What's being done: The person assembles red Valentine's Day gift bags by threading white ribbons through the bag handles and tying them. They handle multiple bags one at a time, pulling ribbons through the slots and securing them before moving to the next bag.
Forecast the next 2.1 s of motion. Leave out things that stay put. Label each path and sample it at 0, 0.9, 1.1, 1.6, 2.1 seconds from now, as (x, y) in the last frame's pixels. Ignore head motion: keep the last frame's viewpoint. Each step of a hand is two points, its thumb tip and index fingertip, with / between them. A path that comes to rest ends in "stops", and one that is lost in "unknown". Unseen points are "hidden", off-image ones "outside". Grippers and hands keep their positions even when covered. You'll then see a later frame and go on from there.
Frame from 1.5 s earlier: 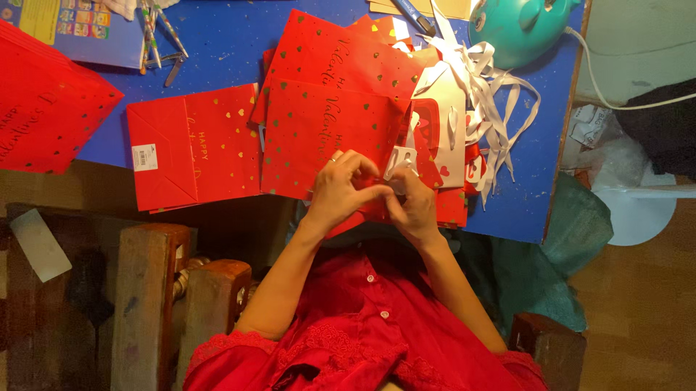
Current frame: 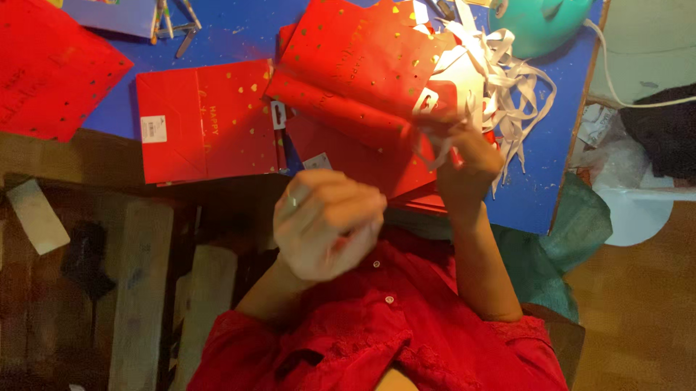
red Valentine's gift bag: (357, 106) (347, 132) stops
white ribbon: (432, 155) (398, 148) (396, 148) (397, 151) (382, 146)
white ribbon: hidden (477, 154) (517, 184) hidden hidden
left hand: (376, 200)/(374, 197) (395, 149)/(390, 147) (393, 149)/(391, 150) (395, 151)/(395, 147) (392, 151)/(388, 126)
right hand: (429, 135)/(439, 147) (485, 134)/(448, 112) (462, 141)/(454, 114) (410, 154)/(407, 146) (410, 153)/(407, 148)

